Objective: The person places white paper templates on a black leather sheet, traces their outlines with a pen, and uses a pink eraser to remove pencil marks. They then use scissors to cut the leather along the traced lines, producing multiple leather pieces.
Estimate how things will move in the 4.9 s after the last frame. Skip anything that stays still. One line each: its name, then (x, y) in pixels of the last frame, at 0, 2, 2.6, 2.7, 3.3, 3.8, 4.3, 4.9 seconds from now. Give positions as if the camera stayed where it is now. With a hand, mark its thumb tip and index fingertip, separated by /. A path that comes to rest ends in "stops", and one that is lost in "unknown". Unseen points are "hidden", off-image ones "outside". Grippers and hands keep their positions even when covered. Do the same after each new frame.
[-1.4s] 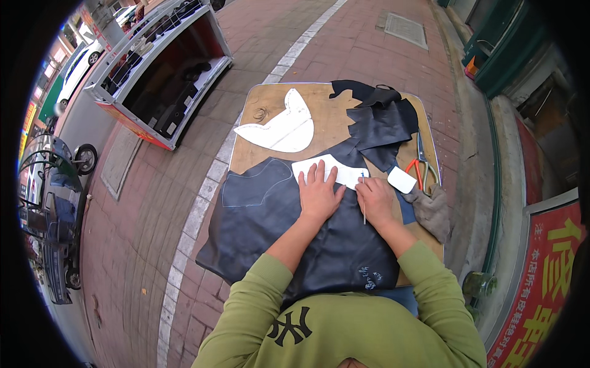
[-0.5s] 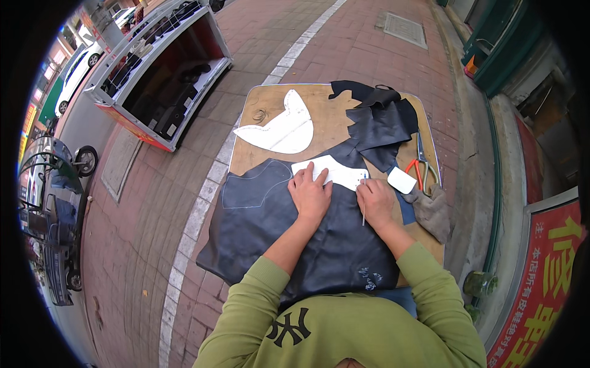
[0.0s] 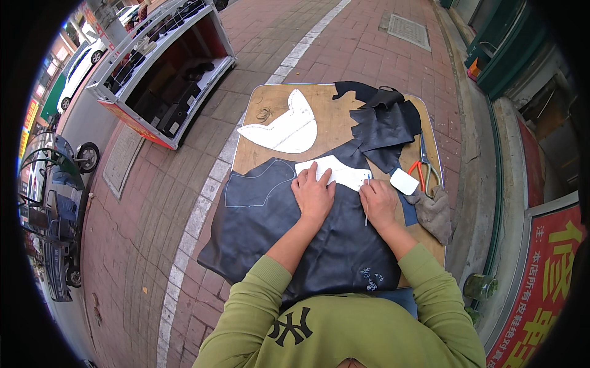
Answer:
small white paper template: hidden (333, 162) (336, 163) (337, 162) (312, 179) (311, 178) (331, 174) (332, 173)
thin silver pen: (367, 204) (308, 169) (306, 175) (304, 171) (298, 149) (304, 147) (335, 147) (342, 148)
right hand: (361, 192)/(363, 190) (301, 185)/(309, 181) (301, 187)/(306, 183) (299, 183)/(303, 179) (291, 161)/(296, 159) (293, 158)/(297, 158) (326, 149)/(330, 150) (334, 149)/(338, 150)

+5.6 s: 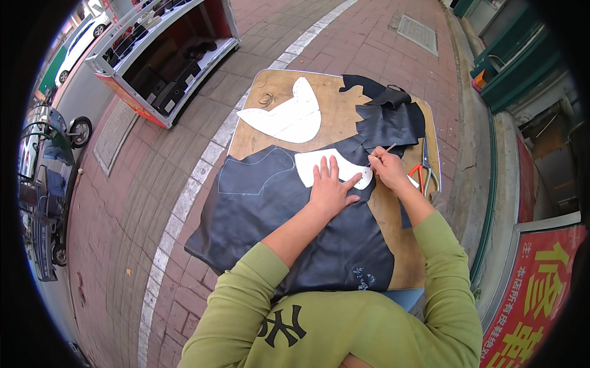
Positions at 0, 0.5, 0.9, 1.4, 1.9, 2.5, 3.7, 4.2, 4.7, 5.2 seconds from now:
thin silver pen: (383, 153) (386, 159) (382, 167) (369, 178) (365, 178) (323, 185) (352, 173) (377, 179) (388, 171) (382, 172)
left hand: (356, 198)/(360, 174) (356, 204)/(364, 173) (357, 203)/(363, 172) (358, 203)/(361, 172) (321, 182)/(341, 172) (316, 181)/(333, 171) (314, 176)/(334, 173) (338, 186)/(355, 184) stops
right hand: (369, 157)/(372, 161) (373, 160)/(376, 163) (370, 170)/(376, 172) (363, 179)/(364, 179) (354, 177)/(357, 177) (315, 185)/(314, 183) (342, 173)/(344, 173) (363, 180)/(365, 181) (377, 168)/(377, 169) (365, 172)/(365, 175)

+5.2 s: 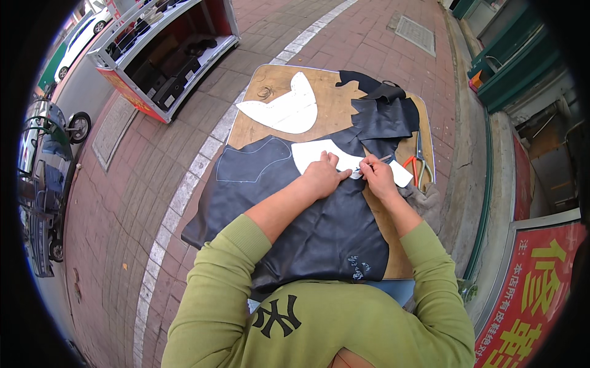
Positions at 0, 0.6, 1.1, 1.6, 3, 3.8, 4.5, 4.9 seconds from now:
small white paper template: (328, 155) (329, 155) (328, 155) (328, 154) (338, 180) (426, 171) (410, 157) (410, 157)
thin silver pen: (376, 163) (379, 159) (382, 155) (362, 193) hidden hidden (368, 220) (373, 219)
left hand: (336, 177)/(351, 172) (335, 177)/(351, 173) (336, 177)/(353, 173) (332, 176)/(350, 169) (310, 202)/(312, 200) (269, 212)/(268, 206) (211, 174)/(205, 175) (206, 156)/(202, 157)
right hand: (360, 163)/(360, 166) (363, 159)/(362, 164) (367, 154)/(365, 160) (356, 179)/(356, 173) (357, 209)/(362, 197) (428, 186)/(436, 180) (361, 216)/(370, 205) (371, 205)/(375, 203)

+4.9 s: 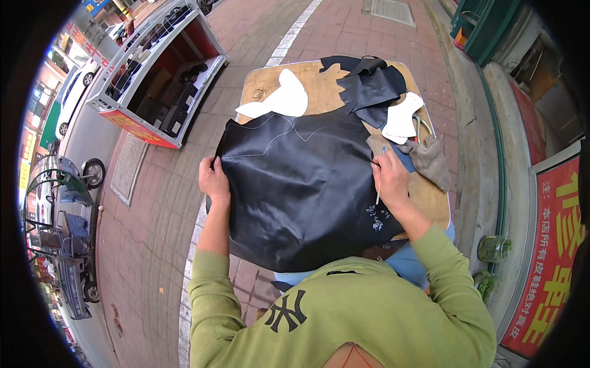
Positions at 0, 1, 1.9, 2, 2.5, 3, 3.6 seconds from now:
large U-shaped paper template: (282, 100) (283, 101) (327, 187) (327, 187) (325, 168) (347, 177) (346, 172)
thin silver pen: (380, 179) (384, 181) (367, 119) hidden hidden hidden (388, 205)
left hand: (217, 158)/(214, 160) (241, 103)/(231, 100) (280, 167)/(274, 158) (280, 166)/(274, 157) (277, 150)/(274, 141) (299, 217)/(304, 212) (314, 206)/(305, 184)
right hand: (374, 167)/(377, 163) (378, 174)/(382, 168) (355, 118)/(362, 106) (358, 110)/(367, 96) (373, 123)/(373, 122) (385, 190)/(389, 177) (377, 207)/(380, 190)

